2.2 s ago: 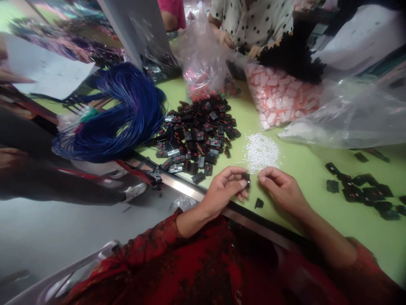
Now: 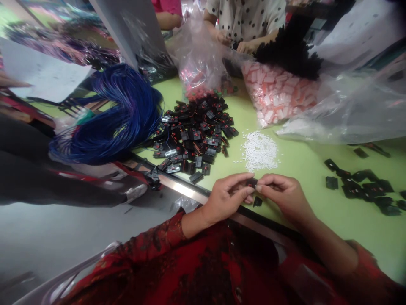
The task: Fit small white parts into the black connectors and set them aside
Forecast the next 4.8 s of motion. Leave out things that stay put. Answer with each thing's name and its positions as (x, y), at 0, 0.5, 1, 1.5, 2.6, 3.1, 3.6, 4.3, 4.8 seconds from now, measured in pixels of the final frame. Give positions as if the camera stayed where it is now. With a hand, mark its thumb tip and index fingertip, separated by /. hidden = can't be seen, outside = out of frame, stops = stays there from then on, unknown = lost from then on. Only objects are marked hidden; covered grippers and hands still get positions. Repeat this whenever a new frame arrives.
black connector: (252, 183) (253, 182) (255, 190) hidden (358, 161) stops
left hand: (255, 189)/(254, 176) (256, 188)/(254, 176) (258, 194)/(263, 176) (226, 153)/(230, 156) (247, 177)/(247, 172) (252, 180)/(249, 175) (256, 186)/(253, 178) (247, 172)/(247, 168) (248, 176)/(250, 170)
right hand: (254, 187)/(258, 188) (255, 187)/(258, 189) (263, 187)/(263, 187) unknown

